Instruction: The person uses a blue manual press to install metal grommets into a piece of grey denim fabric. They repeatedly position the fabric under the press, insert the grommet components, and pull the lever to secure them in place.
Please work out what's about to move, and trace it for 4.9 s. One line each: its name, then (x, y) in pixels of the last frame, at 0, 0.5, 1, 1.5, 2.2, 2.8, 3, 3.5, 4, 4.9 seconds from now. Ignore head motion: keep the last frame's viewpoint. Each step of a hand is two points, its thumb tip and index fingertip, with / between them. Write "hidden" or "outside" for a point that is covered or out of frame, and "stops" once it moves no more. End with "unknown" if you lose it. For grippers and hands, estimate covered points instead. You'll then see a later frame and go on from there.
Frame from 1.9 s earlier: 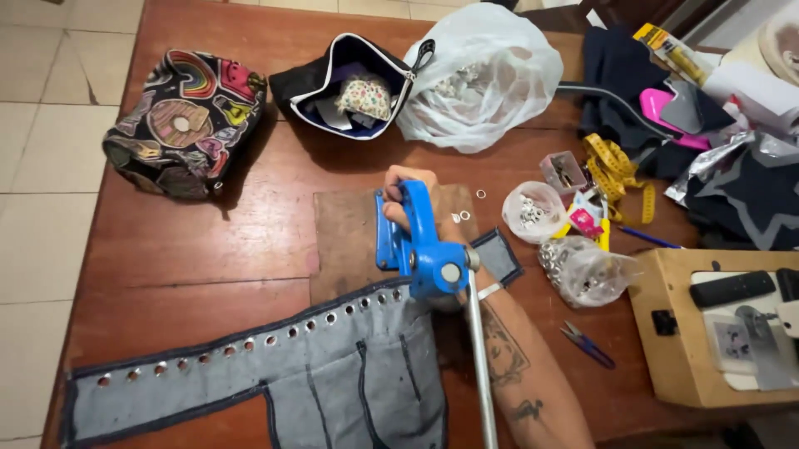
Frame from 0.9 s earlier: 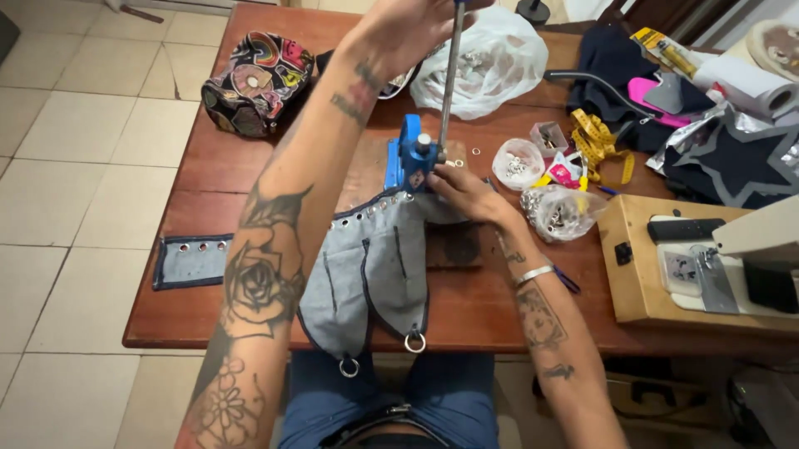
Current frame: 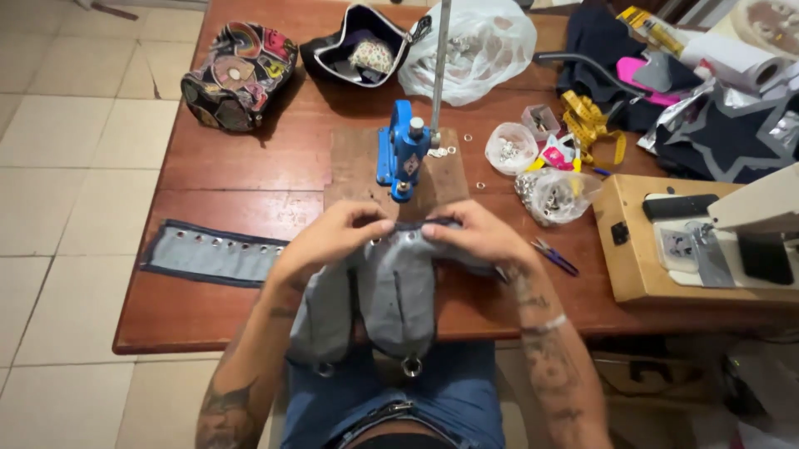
grey denim piece with grommets: (368, 274) (377, 290) (378, 294) (375, 290) (373, 289) (365, 286) (368, 281) (366, 274) (371, 280) (369, 283)
purple thread snips: (554, 257) (554, 257) (554, 257) (554, 257) (554, 257) (554, 257) (554, 257) (554, 257) (549, 252) (451, 257)
left hand: (394, 221)/(394, 224) (415, 263)/(415, 259) (418, 263)/(423, 260) (414, 256)/(421, 255) (413, 250)/(418, 253) (405, 263)/(402, 261) (407, 251)/(405, 249) (411, 234)/(410, 240) (419, 243)/(427, 236) (423, 247)/(432, 237)
right hand: (420, 233)/(424, 236) (431, 245)/(433, 257) (417, 255)/(423, 251) (431, 244)/(435, 239) (474, 245)/(472, 263) (445, 250)/(450, 248) (444, 248)/(448, 245) (447, 241)/(454, 243) (547, 254)/(553, 236) (442, 264)/(455, 257)

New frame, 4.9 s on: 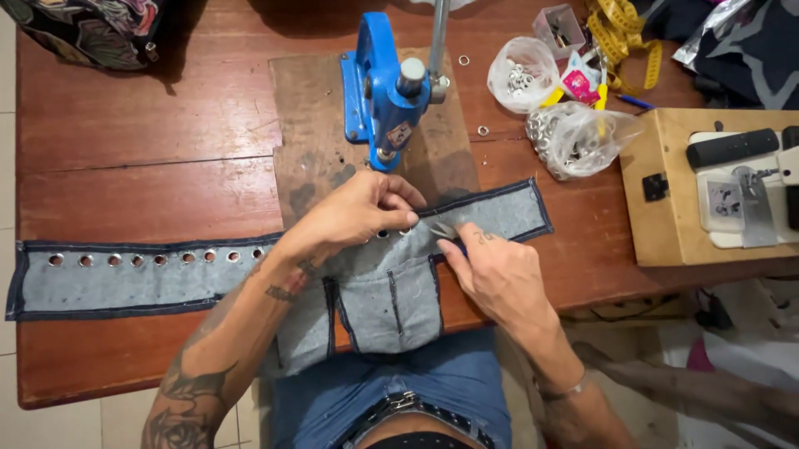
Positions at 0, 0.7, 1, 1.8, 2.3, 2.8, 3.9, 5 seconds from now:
purple thread snips: (452, 238) (449, 242) (451, 242) (467, 252) (447, 249) (443, 247) (452, 253) (447, 246)
right hand: (441, 249)/(456, 236) (439, 245)/(458, 245) (439, 242)/(459, 246) (447, 256)/(455, 244) (431, 251)/(439, 242) (429, 247)/(435, 241) (437, 254)/(447, 242) (436, 253)/(445, 249)

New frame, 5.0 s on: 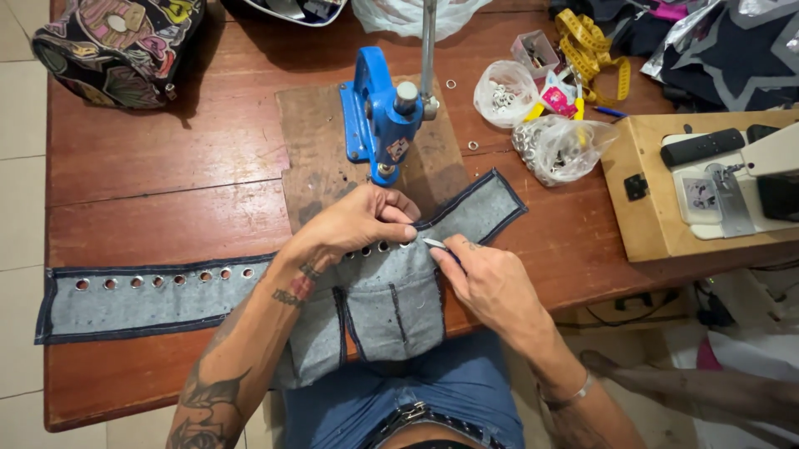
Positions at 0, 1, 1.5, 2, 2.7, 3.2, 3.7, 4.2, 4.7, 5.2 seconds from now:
grey denim piece with grommets: (357, 281) (357, 280) (357, 281) (359, 282) (356, 280) (363, 296) (359, 296) (363, 295) (362, 297) (355, 288)
purple thread snips: (446, 251) (441, 247) (451, 255) (446, 253) (496, 252) (554, 243) stops
small metal grommet: hidden hidden hidden hidden hidden hidden hidden hidden (568, 148) (438, 161)
left hand: (415, 238)/(420, 220) (415, 238)/(419, 221) (414, 236)/(418, 218) (415, 238)/(418, 220) (412, 234)/(415, 218) (415, 256)/(415, 233) stops
right hand: (436, 258)/(444, 254) (430, 253)/(439, 241) (439, 260)/(447, 250) (432, 258)/(440, 255) (477, 250)/(486, 242) (569, 186)/(565, 173) (565, 157)/(561, 141) (563, 163)/(560, 149) (570, 148)/(569, 136) (427, 170)/(441, 146)

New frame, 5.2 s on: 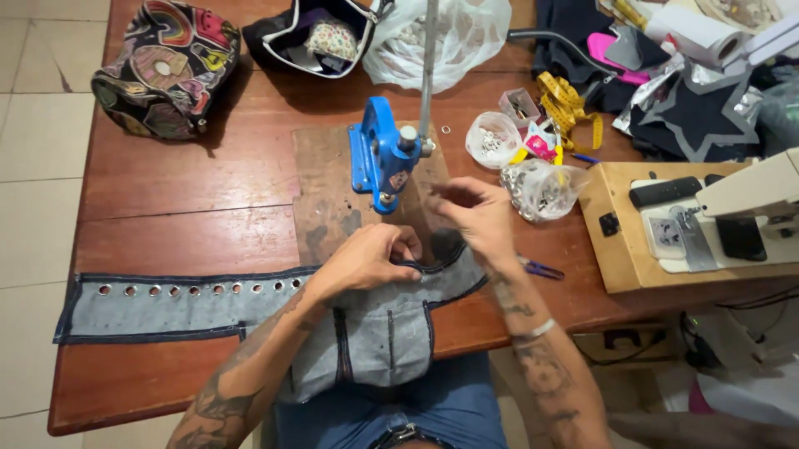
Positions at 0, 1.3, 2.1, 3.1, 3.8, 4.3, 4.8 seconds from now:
grey denim piece with grommets: (356, 307) (323, 287) (326, 257) (332, 263) (334, 263) (334, 264) (341, 268)
left hand: (416, 278)/(415, 261) (355, 251)/(346, 245) (376, 205)/(370, 208) (375, 203)/(371, 206) (375, 208)/(367, 179) (391, 211)/(388, 191) (391, 215)/(386, 187)
right hand: (425, 202)/(437, 182) (386, 239)/(383, 233) (393, 192)/(385, 194) (389, 191)/(391, 193) (389, 194)/(389, 190) (392, 196)/(392, 192) (387, 201)/(389, 188)

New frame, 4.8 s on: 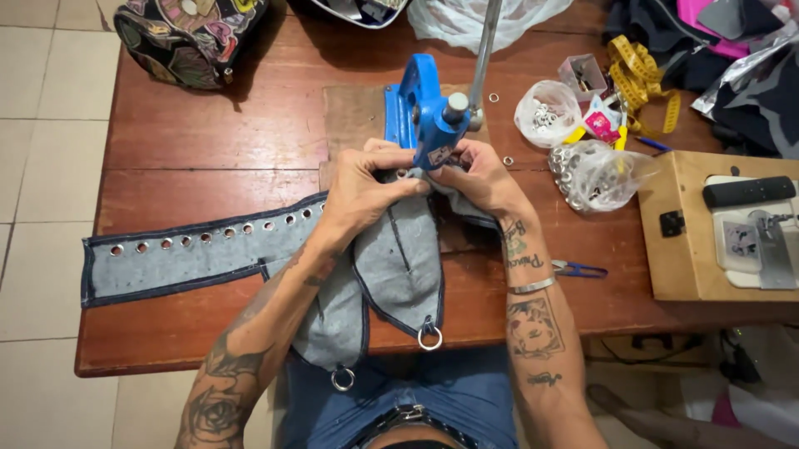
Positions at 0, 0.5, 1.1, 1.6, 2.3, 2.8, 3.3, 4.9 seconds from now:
metal lever of the blue press: (487, 45) (487, 45) (487, 45) (487, 45) (487, 45) (487, 45) (487, 45) (676, 161)
small metal washer: hidden hidden (546, 109) (481, 119) (422, 176) hidden hidden hidden
left hand: (428, 191)/(425, 160) (430, 194)/(426, 163) (433, 196)/(432, 164) (430, 195)/(429, 163) (428, 190)/(428, 160) (431, 190)/(430, 161) (431, 192)/(431, 161) outside/(695, 102)
right hand: (423, 174)/(427, 160) (509, 125)/(515, 106) (551, 111)/(550, 104) (480, 122)/(482, 119) (430, 176)/(440, 175) (427, 183)/(431, 167) (426, 185)/(439, 172) (426, 174)/(447, 170)

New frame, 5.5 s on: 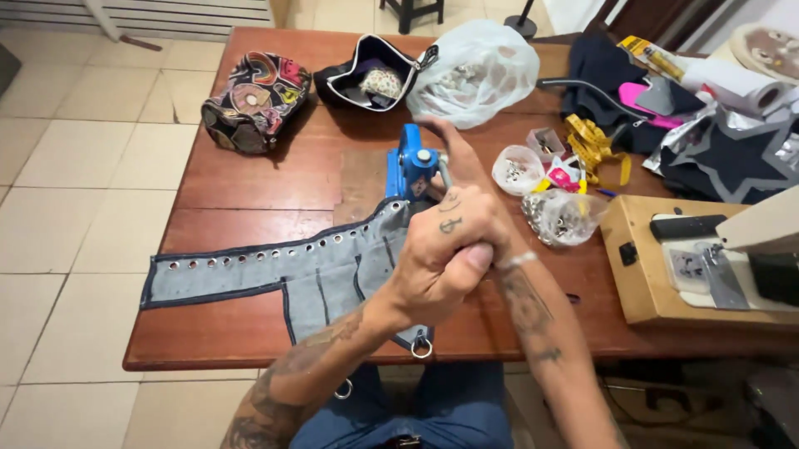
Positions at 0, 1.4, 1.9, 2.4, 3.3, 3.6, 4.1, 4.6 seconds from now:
grey denim piece with grommets: (343, 264) (343, 264) (343, 264) (363, 255) (374, 287) (382, 290) stops
metal lever of the blue press: (449, 193) hidden (445, 213) (453, 82) (454, 93) stops
right hand: (415, 178)/(414, 130) (387, 135)/(404, 136) (383, 158)/(392, 138) (422, 193)/(421, 194) (437, 239)/(433, 242) (458, 236)/(464, 218) (431, 257)/(435, 263) (445, 243)/(450, 233)

